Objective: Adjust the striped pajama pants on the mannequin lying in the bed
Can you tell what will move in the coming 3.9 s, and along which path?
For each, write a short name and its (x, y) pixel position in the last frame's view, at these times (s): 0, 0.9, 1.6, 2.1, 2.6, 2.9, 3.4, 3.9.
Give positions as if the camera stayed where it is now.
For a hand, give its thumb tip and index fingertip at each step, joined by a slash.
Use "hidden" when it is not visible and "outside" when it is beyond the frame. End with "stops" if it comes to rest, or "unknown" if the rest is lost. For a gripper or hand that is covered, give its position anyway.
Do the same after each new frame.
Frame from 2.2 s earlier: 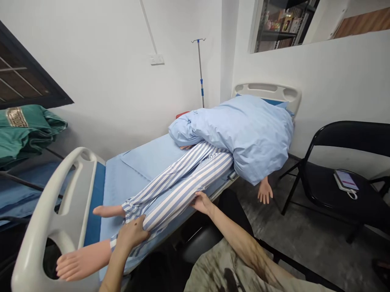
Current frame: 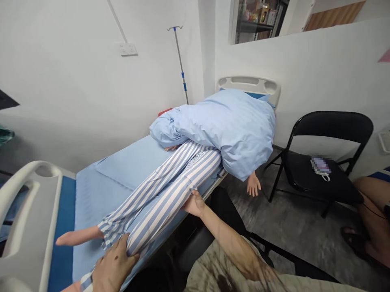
mannequin's left leg: (168, 207) (183, 170) (164, 211) (171, 209) (181, 174) (183, 170) (166, 196) (172, 202)
striped pajama pants: (168, 188) (171, 171) (164, 192) (169, 189) (170, 175) (171, 171) (168, 182) (174, 183)
left hand: (131, 250)/(129, 235) (173, 201)/(164, 197) (129, 257)/(131, 239) (137, 257)/(138, 238) (169, 208)/(162, 200) (175, 199)/(165, 192) (135, 233)/(131, 219) (135, 247)/(135, 236)
right hand: (192, 192)/(182, 193) (199, 169)/(194, 164) (183, 197)/(178, 196) (185, 198)/(181, 195) (193, 173)/(189, 167) (193, 168)/(190, 164) (181, 187)/(181, 185) (182, 204)/(182, 205)

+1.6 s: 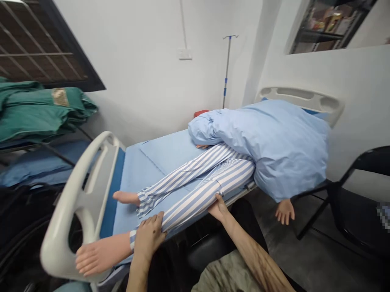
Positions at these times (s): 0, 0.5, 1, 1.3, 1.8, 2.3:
mannequin's left leg: (195, 201) (200, 202) (217, 172) (219, 169) (199, 188) (199, 195)
striped pajama pants: (198, 183) (202, 182) (206, 169) (209, 166) (203, 176) (205, 179)
left hand: (162, 229)/(164, 215) (166, 232)/(168, 216) (198, 200)/(192, 191) (204, 194)/(196, 184) (169, 210)/(167, 197) (163, 223)/(163, 213)
right hand: (215, 194)/(209, 192) (217, 195)/(212, 191) (233, 174)/(228, 168) (234, 169)/(231, 165) (215, 184)/(213, 183) (209, 201)/(208, 202)

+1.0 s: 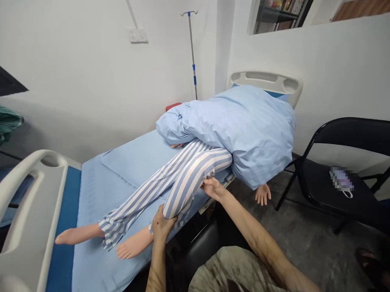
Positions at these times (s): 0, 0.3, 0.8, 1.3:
mannequin's left leg: (189, 178) (191, 174) (172, 202) (176, 206)
striped pajama pants: (177, 178) (178, 175) (174, 187) (180, 186)
left hand: (173, 214)/(167, 204) (180, 204)/(170, 195) (136, 240)/(133, 223) (136, 252)/(136, 238)
right hand: (203, 181)/(199, 174) (204, 176)/(200, 170) (188, 194)/(188, 191) (187, 211)/(187, 211)

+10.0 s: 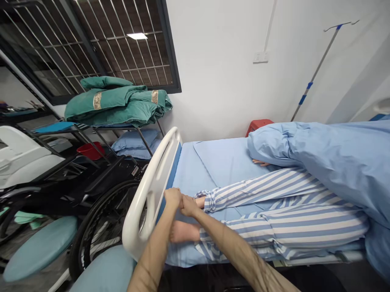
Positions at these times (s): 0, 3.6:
left hand: (178, 192)/(177, 195) (175, 215)/(173, 219)
right hand: (180, 212)/(179, 198) (180, 225)/(179, 227)

